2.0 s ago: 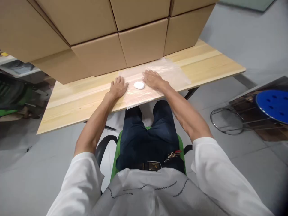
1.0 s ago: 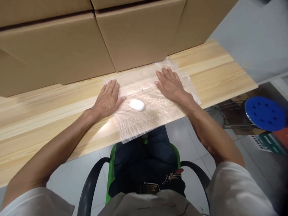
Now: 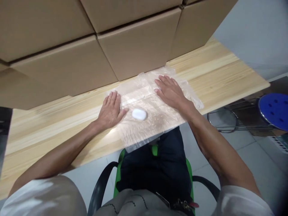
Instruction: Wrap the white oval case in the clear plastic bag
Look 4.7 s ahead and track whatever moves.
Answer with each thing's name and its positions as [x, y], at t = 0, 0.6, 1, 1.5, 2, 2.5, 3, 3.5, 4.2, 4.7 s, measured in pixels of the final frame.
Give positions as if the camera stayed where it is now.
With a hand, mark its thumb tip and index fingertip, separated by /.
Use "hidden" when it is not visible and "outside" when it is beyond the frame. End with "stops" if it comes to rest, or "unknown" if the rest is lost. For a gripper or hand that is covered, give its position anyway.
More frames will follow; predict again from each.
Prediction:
white oval case: [139, 114] [139, 114] [139, 114] [139, 114] [139, 114] [139, 114] [139, 114] [137, 110] [129, 117] [132, 117]
clear plastic bag: [152, 107] [152, 106] [153, 103] [154, 104] [158, 104] stops
left hand: [126, 109]/[120, 94] [126, 103]/[118, 91] [128, 100]/[119, 87] [127, 97]/[120, 84] [127, 97]/[120, 83] [132, 110]/[125, 94] [132, 114]/[124, 95] [131, 116]/[127, 98] [134, 124]/[135, 104] [136, 123]/[136, 106]
right hand: [154, 89]/[153, 80] [168, 84]/[170, 74] [167, 82]/[170, 72] [167, 80]/[171, 70] [183, 78]/[185, 71] [162, 103]/[161, 90] [143, 111]/[140, 100] [134, 112]/[132, 98] [130, 119]/[124, 104] [133, 116]/[127, 106]

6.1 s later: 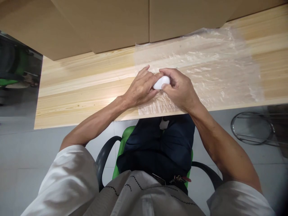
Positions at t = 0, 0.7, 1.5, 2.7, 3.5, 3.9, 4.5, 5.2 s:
left hand: [161, 92]/[164, 76] [160, 93]/[165, 76] [164, 92]/[165, 79] [161, 93]/[162, 76] [159, 90]/[163, 75] [161, 91]/[163, 76] [159, 91]/[159, 71] [149, 86]/[151, 80]
right hand: [158, 86]/[154, 73] [160, 86]/[155, 76] [159, 86]/[155, 78] [159, 87]/[156, 73] [160, 88]/[156, 74] [159, 86]/[155, 74] [154, 89]/[152, 74] [161, 88]/[159, 76]

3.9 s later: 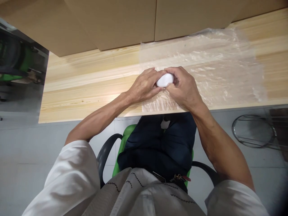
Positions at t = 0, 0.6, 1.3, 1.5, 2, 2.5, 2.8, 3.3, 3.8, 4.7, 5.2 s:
white oval case: [165, 80] [161, 79] [167, 78] [162, 81] [159, 87] [164, 92] [164, 92] [171, 89] [171, 92] [171, 96] [170, 94]
clear plastic bag: [201, 72] [201, 72] [201, 72] [201, 72] [188, 80] [188, 81] [190, 81] [192, 81] [199, 75] [204, 75] [201, 74]
left hand: [164, 89]/[166, 75] [162, 88]/[163, 69] [152, 84]/[155, 78] [147, 86]/[153, 84] [155, 117]/[154, 100] [157, 125]/[162, 105] [153, 117]/[160, 99] [156, 108]/[161, 102] [174, 94]/[172, 93] [178, 88]/[173, 88] [176, 83]/[180, 78]
right hand: [162, 84]/[159, 72] [158, 87]/[156, 72] [165, 86]/[163, 75] [161, 87]/[159, 79] [157, 93]/[157, 87] [164, 100]/[162, 90] [162, 97]/[164, 92] [168, 94]/[171, 87] [170, 95]/[166, 93] [171, 106]/[165, 97] [169, 99]/[169, 91]

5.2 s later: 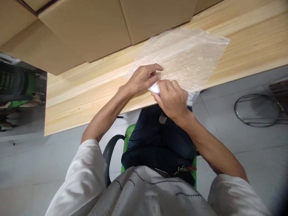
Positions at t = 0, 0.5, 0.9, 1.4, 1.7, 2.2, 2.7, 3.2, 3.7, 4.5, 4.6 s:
white oval case: [155, 88] [153, 86] [155, 89] [156, 87] [157, 85] [160, 82] [160, 80] [158, 81] [164, 82] [163, 83] [161, 82]
clear plastic bag: [178, 64] [177, 64] [176, 64] [174, 63] [174, 62] [175, 59] [172, 59] [170, 60] stops
left hand: [158, 77]/[161, 72] [137, 69]/[138, 60] [154, 94]/[159, 83] [154, 93]/[159, 84] [157, 90]/[157, 85] [158, 81]/[154, 80] [156, 77]/[158, 75] [147, 78]/[151, 76] [161, 89]/[162, 80] stops
right hand: [154, 92]/[154, 85] [153, 93]/[153, 86] [155, 93]/[154, 86] [159, 93]/[157, 84] [164, 91]/[159, 84] [169, 84]/[163, 79] [174, 81]/[166, 75] [171, 79]/[166, 77] [171, 78]/[166, 77] [174, 88]/[166, 85] [166, 91]/[158, 87]

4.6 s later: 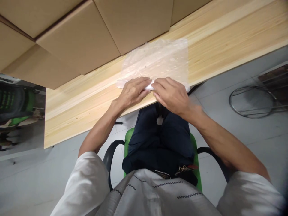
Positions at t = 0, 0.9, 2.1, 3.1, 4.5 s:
white oval case: [150, 86] [151, 84] [150, 82] [144, 82] [144, 83]
left hand: [152, 93]/[153, 83] [150, 87]/[151, 84] [141, 80]/[139, 79] [132, 80]/[128, 80] [117, 69]/[118, 74]
right hand: [156, 93]/[149, 90] [153, 87]/[154, 87] [165, 82]/[166, 80] [148, 96]/[139, 78] [150, 95]/[140, 79]

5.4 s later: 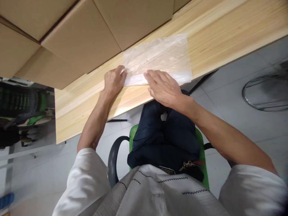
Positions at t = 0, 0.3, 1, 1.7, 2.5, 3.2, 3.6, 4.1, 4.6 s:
white oval case: [145, 78] [145, 78] [150, 81] [147, 82] [146, 79] [147, 72] [147, 71] [147, 72] [147, 74]
clear plastic bag: [156, 62] [156, 63] [150, 65] [148, 66] [149, 64] [148, 62] [148, 61] [149, 61] [149, 65]
left hand: [128, 69]/[127, 68] [138, 81]/[140, 72] [146, 85]/[147, 80] [147, 89]/[147, 80] [144, 83]/[145, 80] [135, 72]/[134, 74] [145, 78]/[143, 71] [146, 79]/[146, 70] [144, 74]/[144, 75]
right hand: [152, 91]/[141, 73] [149, 89]/[141, 73] [156, 91]/[149, 75] [154, 94]/[143, 83] [151, 82]/[144, 80] [163, 65]/[161, 67] [153, 74]/[148, 74] [155, 77]/[145, 72] [156, 78]/[149, 72]

